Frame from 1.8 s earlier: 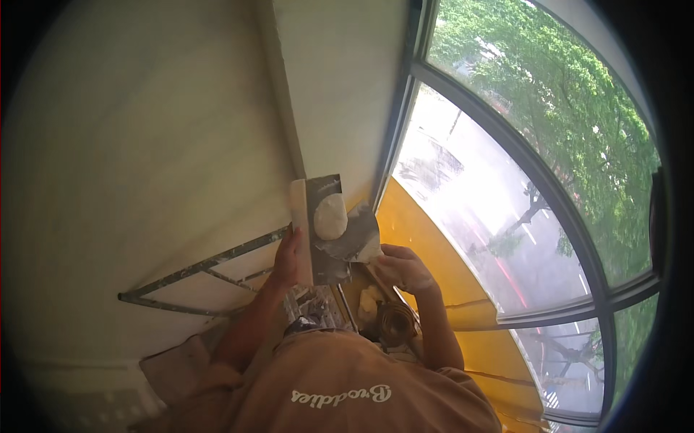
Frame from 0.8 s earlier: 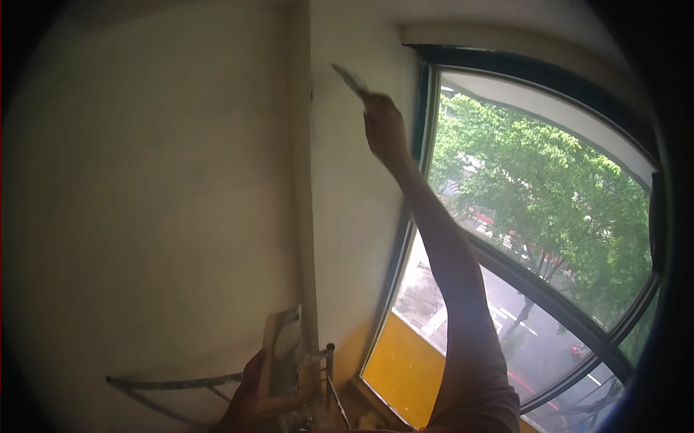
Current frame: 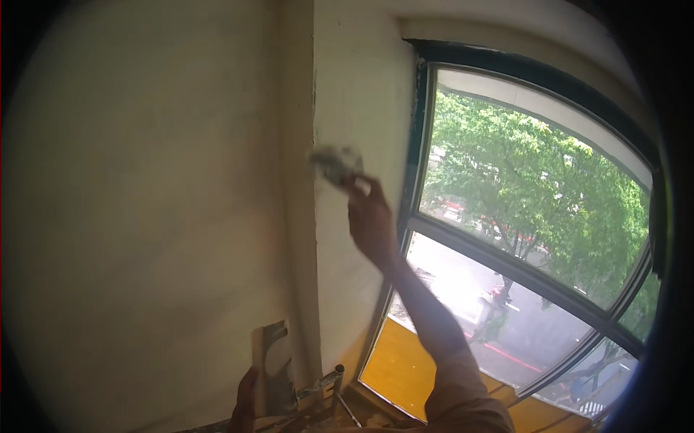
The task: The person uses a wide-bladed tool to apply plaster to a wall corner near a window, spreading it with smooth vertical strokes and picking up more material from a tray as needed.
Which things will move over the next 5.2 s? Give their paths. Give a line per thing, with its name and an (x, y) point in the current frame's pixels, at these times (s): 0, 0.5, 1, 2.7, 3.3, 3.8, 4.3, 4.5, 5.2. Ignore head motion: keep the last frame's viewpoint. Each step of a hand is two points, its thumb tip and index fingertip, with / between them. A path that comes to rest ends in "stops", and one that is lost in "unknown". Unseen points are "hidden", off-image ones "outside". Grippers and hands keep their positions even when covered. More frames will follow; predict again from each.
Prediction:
wide rectangular skimming blade: (274, 369) (275, 378) (273, 371) (336, 357) (355, 375) (336, 364) (316, 347) (325, 345) (344, 367)
putty knife with white handle: (340, 168) (340, 45) (333, 185) (371, 380) (403, 341) (370, 367) (374, 382) (367, 373) (367, 341)
left hand: (253, 367)/(264, 364) (256, 378)/(270, 374) (252, 372)/(268, 368) (327, 363)/(319, 352) (334, 372)/(339, 364) (319, 360)/(327, 356) (303, 351)/(292, 341) (314, 356)/(304, 344) (325, 363)/(339, 360)
right hand: (357, 203)/(347, 175) (350, 74)/(344, 49) (353, 216)/(340, 192) (386, 396)/(376, 386) (408, 363)/(405, 350) (393, 380)/(381, 369) (390, 393)/(383, 385) (383, 386)/(375, 378) (386, 364)/(380, 352)

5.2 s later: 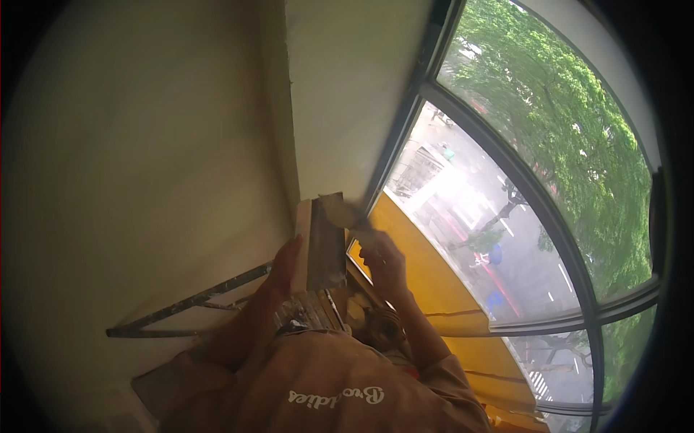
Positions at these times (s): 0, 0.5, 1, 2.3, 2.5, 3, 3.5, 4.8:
wide rectangular skimming blade: (320, 242) (302, 230) (333, 232) (362, 267) (370, 248) (339, 233) (324, 236) (313, 225)
putty knife with white handle: (347, 216) (360, 254) (340, 268) (270, 251) (283, 265) (289, 259) (299, 245) (282, 211)
left hand: (299, 234)/(317, 233) (282, 225)/(302, 224) (331, 248)/(322, 231) (263, 257)/(266, 263) (270, 275)/(274, 274) (279, 268)/(282, 271) (287, 256)/(291, 256) (263, 226)/(274, 207)
right hand: (364, 250)/(359, 233) (373, 275)/(369, 256) (338, 269)/(338, 255) (387, 262)/(374, 259) (392, 240)/(381, 236) (350, 238)/(348, 231) (337, 254)/(337, 238) (340, 222)/(331, 210)

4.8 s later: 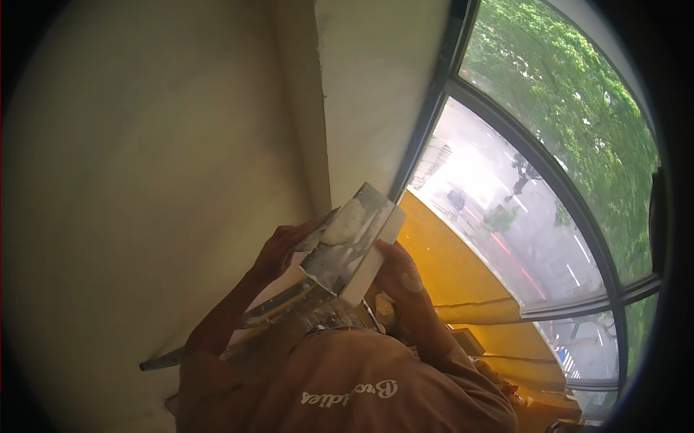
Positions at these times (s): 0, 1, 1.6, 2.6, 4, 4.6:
wide rectangular skimming blade: (354, 244) (358, 197) (370, 40) (355, 211) (458, 99) (373, 232)
putty knife with white handle: (314, 229) (291, 252) (283, 242) (279, 269) (325, 220) (325, 212)
left hand: (295, 247)/(307, 227) (303, 270)/(298, 259) (293, 261)/(290, 251) (289, 287)/(285, 278) (302, 230)/(315, 230) (315, 234)/(325, 235)
right hand: (383, 239)/(369, 224) (362, 184)/(357, 175) (390, 4)/(385, 17) (363, 204)/(359, 195) (480, 114)/(483, 89) (397, 245)/(376, 225)

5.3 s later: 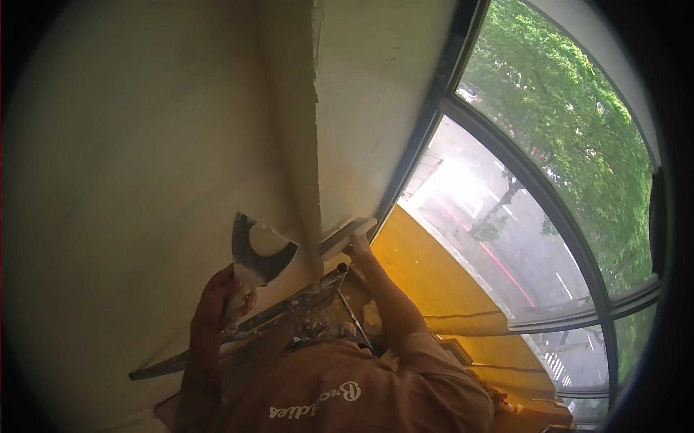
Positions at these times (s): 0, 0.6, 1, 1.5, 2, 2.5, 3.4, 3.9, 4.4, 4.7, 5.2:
wide rectangular skimming blade: (346, 237) (383, 133) outside outside (421, 172) (351, 242) (351, 222) (384, 119) outside hidden (442, 114)
putty knife with white handle: (258, 257) (269, 269) (266, 260) (268, 238) (302, 237) (296, 241) (244, 249) (251, 240) (255, 237) (259, 237) (246, 240)
left hand: (239, 276)/(251, 265) (253, 288)/(266, 281) (250, 278)/(263, 268) (248, 256)/(266, 247) (277, 249)/(291, 247) (277, 257)/(288, 252) (226, 268)/(238, 262) (235, 260)/(248, 252) (239, 253)/(251, 247) (243, 254)/(256, 246) (232, 260)/(246, 248)
right hand: (349, 227)/(351, 222) (395, 109)/(388, 112) outside outside (428, 208)/(433, 181) (371, 262)/(354, 244) (354, 212)/(357, 197) (396, 94)/(387, 92) unknown

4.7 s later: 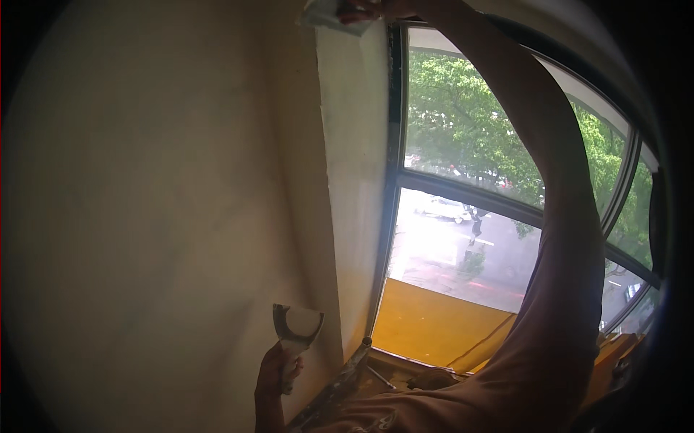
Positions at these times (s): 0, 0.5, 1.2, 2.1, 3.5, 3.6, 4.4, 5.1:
wide rectangular skimming blade: (334, 13) (396, 191) (370, 319) (359, 302) (403, 106) (415, 126) (396, 297) (390, 322)
putty knife with white handle: (295, 331) (288, 334) (329, 296) (304, 386) (311, 317) (323, 314) (358, 308) (357, 301)
left hand: (287, 348)/(294, 340) (284, 352)/(289, 341) (337, 323)/(319, 310) (316, 397)/(307, 393) (306, 335)/(314, 331) (311, 330)/(320, 327) (350, 323)/(354, 325) (346, 323)/(355, 304)
right hand: outside/(348, 5) (429, 168)/(411, 164) (393, 303)/(375, 302) (366, 295)/(363, 288) (431, 75)/(412, 76) (432, 107)/(417, 103) (416, 301)/(399, 290) (409, 309)/(398, 305)

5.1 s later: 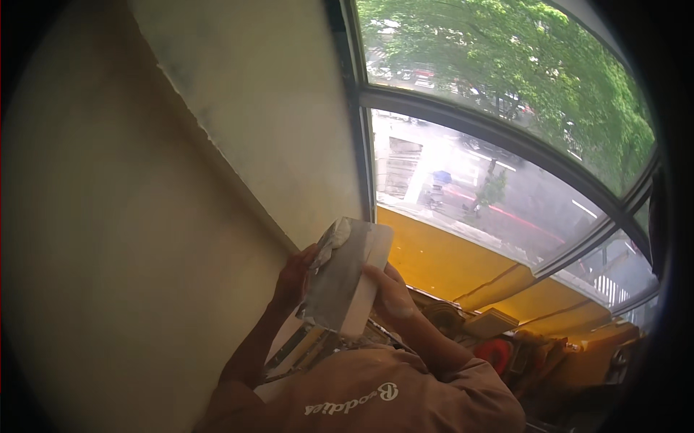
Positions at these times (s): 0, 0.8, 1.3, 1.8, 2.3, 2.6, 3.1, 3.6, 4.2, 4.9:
wide rectangular skimming blade: (345, 276) (356, 206) (351, 94) outside (381, 131) (357, 224) (342, 202) (333, 90) outside (346, 242)
putty knife with white handle: (321, 242) (281, 315) (286, 301) (276, 293) (273, 206) (272, 208) (269, 248) (254, 251) (248, 238) (285, 282)
left hand: (309, 266)/(316, 247) (281, 330)/(277, 323) (288, 318)/(284, 311) (284, 309)/(279, 303) (276, 229)/(276, 221) (284, 231)/(280, 223) (282, 268)/(278, 263) (267, 274)/(263, 262) (259, 262)/(257, 251) (296, 302)/(291, 294)
right hand: (368, 263)/(360, 254) (358, 194)/(359, 190) (351, 64)/(353, 79) outside (393, 117)/(389, 105) (359, 214)/(358, 210) (343, 192)/(346, 186) (329, 59)/(330, 65) outside (347, 234)/(348, 228)

